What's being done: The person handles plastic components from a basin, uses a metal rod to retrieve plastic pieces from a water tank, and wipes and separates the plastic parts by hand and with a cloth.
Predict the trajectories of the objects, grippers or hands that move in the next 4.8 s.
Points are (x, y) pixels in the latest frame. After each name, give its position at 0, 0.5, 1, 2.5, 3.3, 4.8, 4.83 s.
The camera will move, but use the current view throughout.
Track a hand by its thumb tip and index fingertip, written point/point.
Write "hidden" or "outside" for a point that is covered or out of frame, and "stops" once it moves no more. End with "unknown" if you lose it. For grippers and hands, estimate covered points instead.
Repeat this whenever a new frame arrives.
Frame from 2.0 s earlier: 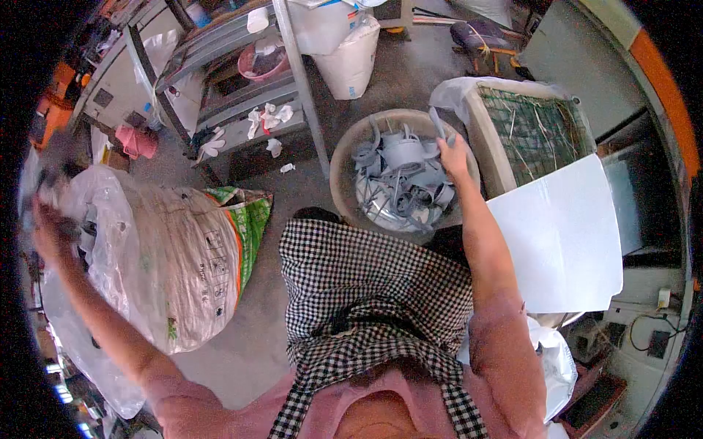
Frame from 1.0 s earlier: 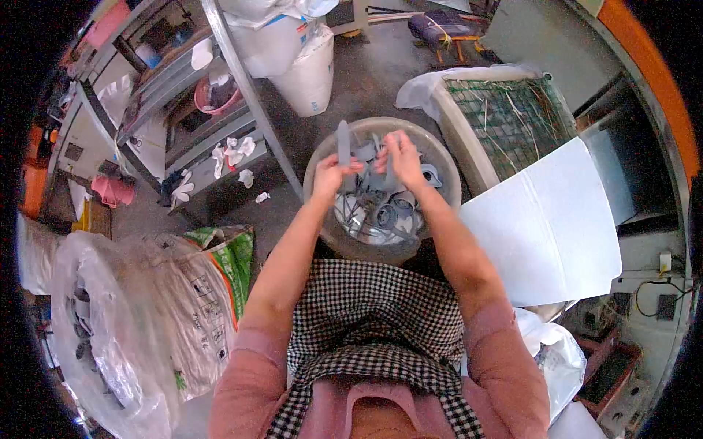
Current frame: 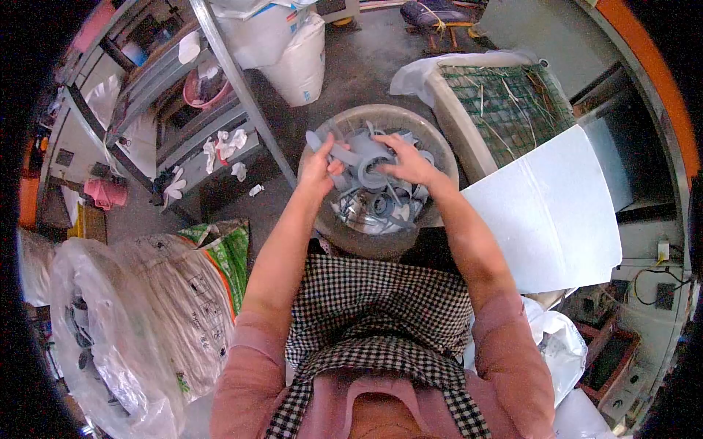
grey plastic jug top with handle: (370, 160) (370, 147) (369, 132) (374, 131) (364, 126) (346, 122) (345, 121)
left hand: (329, 135)/(341, 145) (333, 137)/(342, 142) (310, 134)/(322, 131) (308, 129)/(323, 127) (308, 131)/(319, 123) (294, 130)/(304, 125) (293, 130)/(304, 125)
right hand: (382, 171)/(376, 138) (385, 152)/(384, 132) (366, 178)/(369, 153) (365, 182)/(374, 153) (366, 179)/(377, 153) (370, 180)/(383, 163) (369, 182)/(381, 166)

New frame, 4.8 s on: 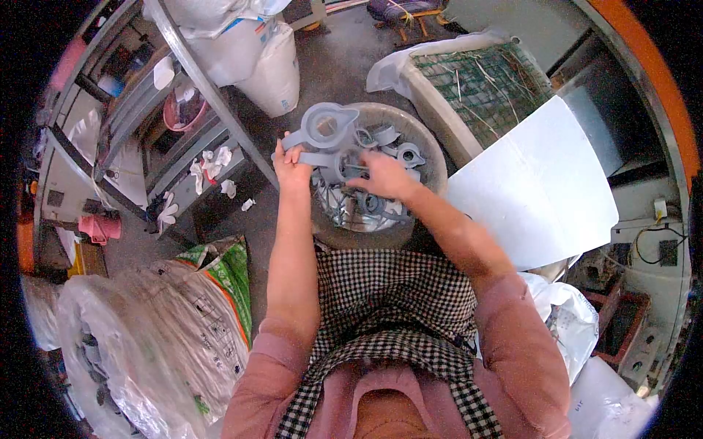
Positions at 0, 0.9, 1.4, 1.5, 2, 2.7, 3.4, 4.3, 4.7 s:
grey plastic jug top with handle: (343, 167) (325, 176) (329, 161) (332, 161) (327, 164) (342, 160) (323, 159) (327, 173) (339, 167)
grey plastic jug top with handle: (325, 125) (305, 129) (309, 125) (313, 124) (320, 124) (330, 119) (292, 129) (347, 148) (356, 153)
left hand: (276, 141)/(285, 134) (259, 148)/(268, 140) (258, 142)/(266, 137) (260, 141)/(267, 137) (261, 138)/(271, 136) (271, 134)/(282, 133) (246, 146)/(249, 146) (288, 128)/(305, 133) (289, 134)/(298, 137)
right hand: (356, 181)/(366, 163) (343, 202)/(341, 192) (341, 168)/(356, 146) (332, 178)/(353, 141) (343, 167)/(350, 152) (358, 164)/(361, 173) (363, 164)/(373, 154) (356, 147)/(358, 120) (368, 156)/(364, 129)

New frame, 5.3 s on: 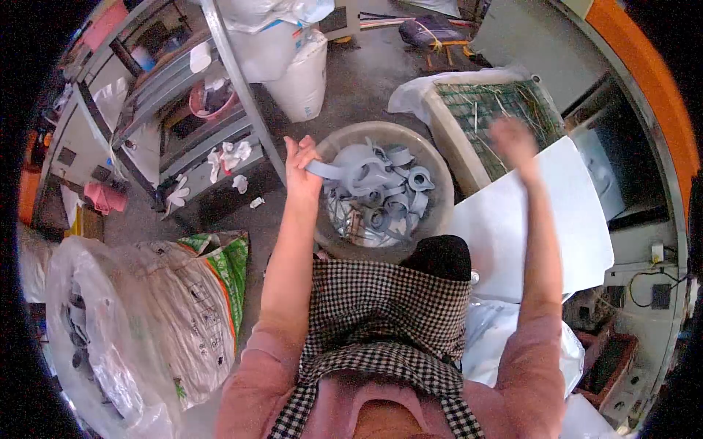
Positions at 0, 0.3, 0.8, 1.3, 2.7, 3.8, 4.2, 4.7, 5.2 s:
grey plastic jug top with handle: (358, 170) (337, 159) (213, 152) (188, 171) (368, 292) (315, 267) (291, 247) (294, 261) (258, 271)
red-handled trimming knife: hidden hidden hidden hidden hidden (383, 273) (422, 201) (390, 213) (333, 230)
left hand: (282, 139)/(302, 140) (270, 145)/(284, 147) (223, 171)/(192, 175) (203, 172)/(188, 182) (357, 325)/(346, 232) (307, 331)/(303, 238) (291, 306)/(281, 234) (314, 305)/(281, 233) (275, 329)/(235, 264)
right hand: (497, 129)/(497, 119) (345, 163)/(349, 149) (254, 141)/(255, 141) (221, 169)/(218, 159) (395, 265)/(389, 261) (368, 259)/(374, 278) (401, 213)/(398, 225) (333, 237)/(353, 245) (297, 239)/(298, 226)

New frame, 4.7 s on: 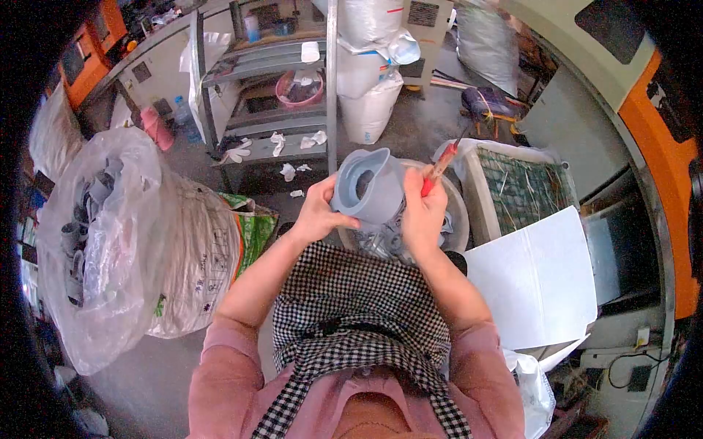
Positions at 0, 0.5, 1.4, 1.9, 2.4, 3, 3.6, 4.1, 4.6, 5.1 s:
grey plastic jug top with handle: (368, 187) (333, 191) hidden hidden hidden hidden hidden hidden hidden hidden
red-handled trimming knife: (439, 168) (399, 178) (314, 179) (274, 141) hidden hidden hidden hidden hidden hidden
large white board with torn corner: (536, 283) (536, 283) (536, 283) (536, 283) (536, 287) (541, 297) (527, 295) (534, 294) stops
long metal rod: hidden hidden hidden hidden hidden (590, 379) (558, 346) (575, 360) (583, 366) (567, 353)
left hand: (363, 227)/(360, 174) (329, 231)/(318, 181) (327, 185)/(328, 200) (285, 146)/(283, 139) (350, 149)/(347, 134) (538, 277)/(552, 280) (549, 277)/(553, 280) (554, 277)/(557, 280) (551, 284)/(552, 287) (549, 281)/(551, 284)
right hand: (405, 171)/(411, 185) (373, 177)/(373, 173) (316, 199)/(322, 183) (471, 215)/(481, 206) (582, 300)/(594, 301) (565, 347)/(580, 335) (534, 364)/(535, 364) (562, 388)/(560, 391) (583, 403)/(581, 404) (564, 387)/(561, 389)

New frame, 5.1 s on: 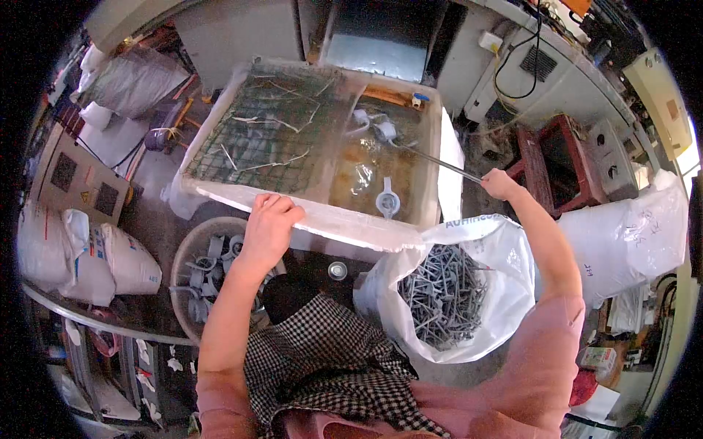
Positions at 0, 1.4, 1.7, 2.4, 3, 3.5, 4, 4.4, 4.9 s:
large white board with torn corner: (319, 219) (310, 217) (312, 219) (311, 213) (316, 213) (320, 222) (315, 218) (306, 220) (299, 217)
long metal rod: (442, 164) (382, 165) (442, 164) (398, 152) (408, 141) (508, 193) (461, 210) (406, 187) (376, 168)
grey plastic jug top with handle: (388, 202) (388, 202) (388, 202) (388, 202) (388, 202) (388, 202) (377, 192) hidden hidden
grey plastic jug top with handle: (384, 131) (340, 161) hidden hidden hidden hidden hidden hidden hidden
right hand: (484, 184)/(486, 187) (425, 184)/(424, 179) (504, 203)/(503, 197) (435, 174)/(436, 177) (474, 155)/(469, 147) (597, 207)/(589, 196) (546, 224)/(541, 221) (471, 202)/(470, 199) (426, 177)/(425, 173)

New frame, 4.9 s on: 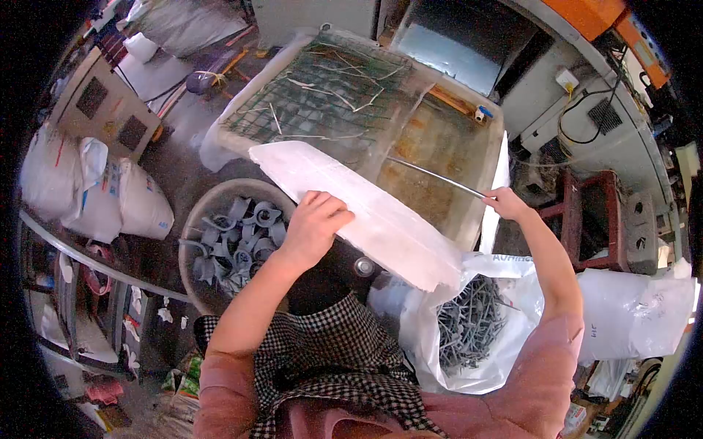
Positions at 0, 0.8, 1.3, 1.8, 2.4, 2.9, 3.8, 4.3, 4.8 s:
large white board with torn corner: (360, 215) (358, 213) (366, 207) (374, 209) (418, 190) stops
long metal rod: (437, 177) (436, 190) (550, 238) (579, 259) (552, 213) (514, 219) (531, 144) (556, 193) (545, 186)
smaller white board: (497, 187) (497, 187) (497, 187) (497, 187) (497, 187) (497, 187) (544, 216) (552, 274) (547, 267)
left hand: (338, 224)/(349, 217) (334, 222)/(350, 214) (356, 223)/(372, 218) (377, 220)/(386, 213) (524, 277)/(542, 246) (541, 204)/(536, 199) (491, 142)/(491, 136) (543, 176)/(535, 170) (528, 199)/(524, 196)
right hand: (485, 201)/(483, 196) (496, 214)/(492, 208) (593, 278)/(591, 266) (604, 316)/(605, 307) (549, 282)/(547, 260) (537, 208)/(523, 206) (579, 230)/(576, 231) (568, 297)/(571, 288) (553, 314)/(556, 304)

